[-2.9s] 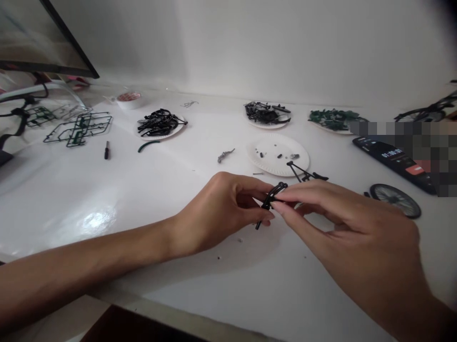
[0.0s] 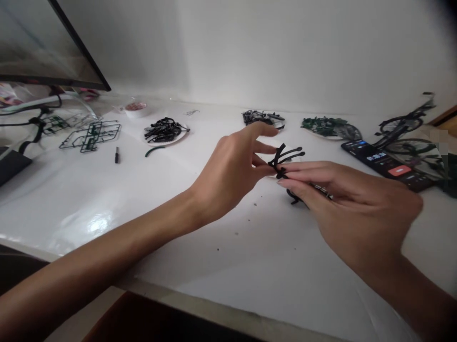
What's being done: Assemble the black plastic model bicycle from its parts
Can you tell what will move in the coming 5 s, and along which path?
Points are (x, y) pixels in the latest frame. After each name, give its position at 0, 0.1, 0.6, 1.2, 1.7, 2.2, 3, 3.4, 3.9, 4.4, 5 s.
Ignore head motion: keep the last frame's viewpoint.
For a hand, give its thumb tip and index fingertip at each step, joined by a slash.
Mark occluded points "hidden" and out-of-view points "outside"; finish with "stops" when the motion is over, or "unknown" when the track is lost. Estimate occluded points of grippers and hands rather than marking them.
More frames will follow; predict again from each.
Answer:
black model bicycle front fork with fender: (279, 165) (284, 163) (280, 170) (289, 163) (295, 166) (293, 173) (291, 187) (290, 181) (292, 181) (284, 185) (280, 189)
left hand: (273, 168)/(281, 140) (277, 168)/(283, 152) (277, 185)/(286, 168) (289, 174)/(282, 167) (291, 176)/(291, 174) (299, 193)/(288, 178) (296, 238)/(292, 193) (292, 221)/(294, 183) (292, 224)/(294, 175) (289, 221)/(286, 185) (289, 231)/(284, 202)
right hand: (288, 176)/(283, 174) (291, 177)/(288, 175) (291, 181)/(283, 180) (298, 177)/(294, 179) (297, 182)/(305, 180) (296, 179)/(295, 174) (297, 186)/(288, 185) (303, 183)/(293, 182) (299, 185)/(290, 173) (295, 186)/(288, 179) (291, 188)/(280, 178)

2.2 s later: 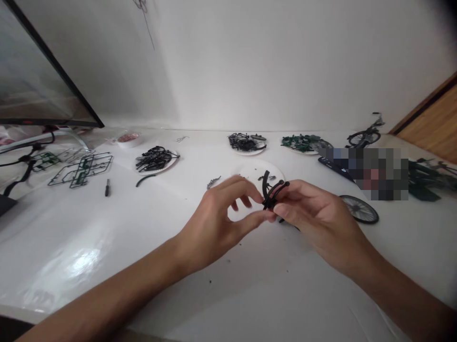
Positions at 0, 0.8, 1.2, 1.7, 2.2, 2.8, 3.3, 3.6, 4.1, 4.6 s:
black model bicycle front fork with fender: (269, 198) (270, 210) (268, 204) (270, 205) (265, 207) (262, 212) (261, 210) (261, 211) (261, 213) (260, 209)
left hand: (275, 218)/(265, 202) (278, 262)/(271, 216) (275, 244)/(272, 207) (275, 246)/(270, 200) (273, 243)/(267, 207) (274, 255)/(268, 224) (274, 247)/(272, 220) (262, 219)/(279, 213) (265, 212)/(268, 236) (260, 207)/(277, 208)
right hand: (272, 203)/(272, 197) (273, 210)/(268, 207) (278, 206)/(271, 205) (276, 208)/(268, 196) (273, 208)/(268, 201) (270, 211)/(262, 200) (270, 213)/(266, 202) (269, 217)/(267, 204) (270, 212)/(264, 204) (289, 187)/(271, 202)

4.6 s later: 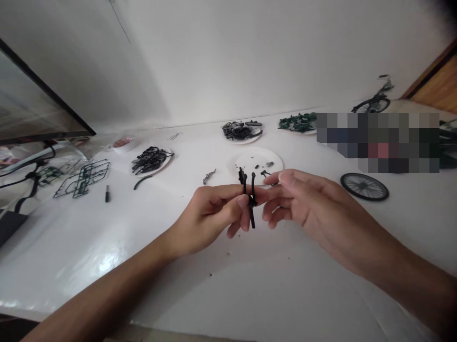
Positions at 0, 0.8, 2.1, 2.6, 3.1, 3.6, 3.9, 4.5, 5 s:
black model bicycle front fork with fender: (251, 199) (222, 176) (228, 182) (228, 181) (244, 182) (241, 186) (238, 183) (248, 182) (247, 184)
left hand: (250, 197)/(269, 196) (222, 171)/(228, 195) (226, 182)/(241, 190) (229, 180)/(237, 200) (244, 182)/(258, 204) (242, 185)/(256, 214) (238, 182)/(255, 206) (247, 182)/(261, 172) (245, 184)/(261, 202)
right hand: (279, 172)/(263, 190) (249, 218)/(239, 219) (251, 221)/(244, 230) (254, 203)/(263, 205) (263, 182)/(290, 184) (270, 203)/(269, 216) (262, 181)/(284, 178) (261, 185)/(294, 177) (261, 184)/(287, 175)

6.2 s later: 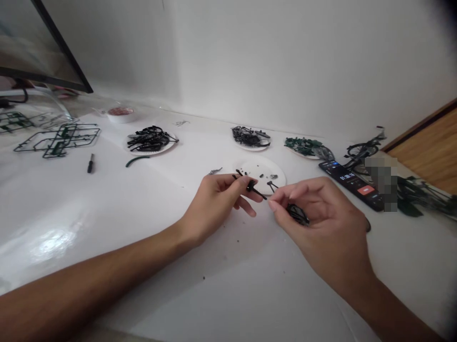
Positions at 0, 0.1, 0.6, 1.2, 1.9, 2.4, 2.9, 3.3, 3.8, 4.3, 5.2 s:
black model bicycle front fork with fender: (249, 186) (247, 185) (252, 191) (268, 195) (266, 201) (275, 201) (274, 202) (271, 202) (273, 203) (270, 203) (278, 205)
left hand: (252, 175)/(259, 192) (251, 174)/(257, 188) (256, 179)/(262, 193) (273, 213)/(293, 201) (273, 188)/(287, 202) (278, 207)/(293, 194) (274, 218)/(278, 200) (279, 220)/(272, 203) (276, 221)/(275, 202) (277, 224)/(270, 203) (280, 236)/(294, 210)
right hand: (274, 204)/(292, 202) (268, 213)/(272, 213) (277, 200)/(278, 202) (278, 201)/(274, 196) (276, 204)/(271, 205) (274, 205)/(280, 203) (284, 208)/(285, 208) (284, 208)/(276, 199) (286, 210)/(286, 202) (290, 209)/(283, 204) (285, 216)/(282, 209)

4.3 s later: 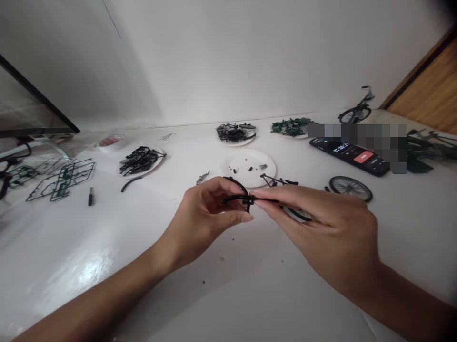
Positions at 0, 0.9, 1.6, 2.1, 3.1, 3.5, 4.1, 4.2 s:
black model bicycle front fork with fender: (246, 199) (252, 199) (250, 208) (248, 203) (250, 205) (248, 206) (250, 207) (244, 212)
left hand: (256, 217)/(246, 198) (258, 229)/(266, 200) (249, 220)/(263, 215) (250, 216)/(255, 219) (245, 210)/(253, 204) (247, 213)/(254, 203) (251, 216)/(254, 213) (254, 224)/(255, 208)
right hand: (267, 200)/(256, 196) (260, 208)/(258, 202) (256, 211)/(253, 210) (253, 209)/(255, 199) (255, 207)/(247, 193) (253, 203)/(245, 197) (253, 206)/(241, 195) (252, 209)/(242, 200)

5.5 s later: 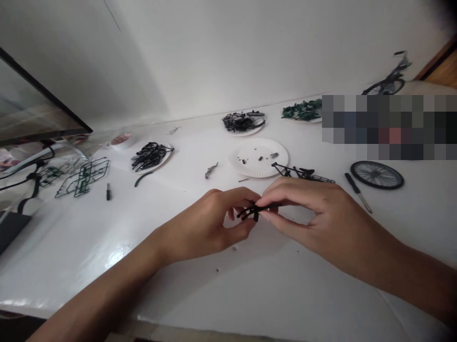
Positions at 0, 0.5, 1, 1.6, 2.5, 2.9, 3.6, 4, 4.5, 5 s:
black model bicycle front fork with fender: (253, 210) (260, 207) (248, 203) (250, 199) (253, 190) (258, 191) (264, 205) (266, 206) (260, 199) (258, 195)
left hand: (250, 224)/(269, 210) (266, 207)/(271, 217) (255, 186)/(261, 204) (254, 184)/(255, 202) (253, 183)/(251, 191) (252, 194)/(252, 196) (256, 212)/(272, 201) (250, 220)/(266, 218) (254, 210)/(269, 210) (266, 212)/(244, 154)
right hand: (266, 212)/(260, 212) (265, 203)/(264, 197) (269, 193)/(265, 183) (252, 207)/(258, 199) (261, 192)/(262, 192) (269, 191)/(264, 186) (272, 200)/(269, 192) (277, 194)/(275, 181) (265, 210)/(260, 223) (270, 199)/(261, 191)

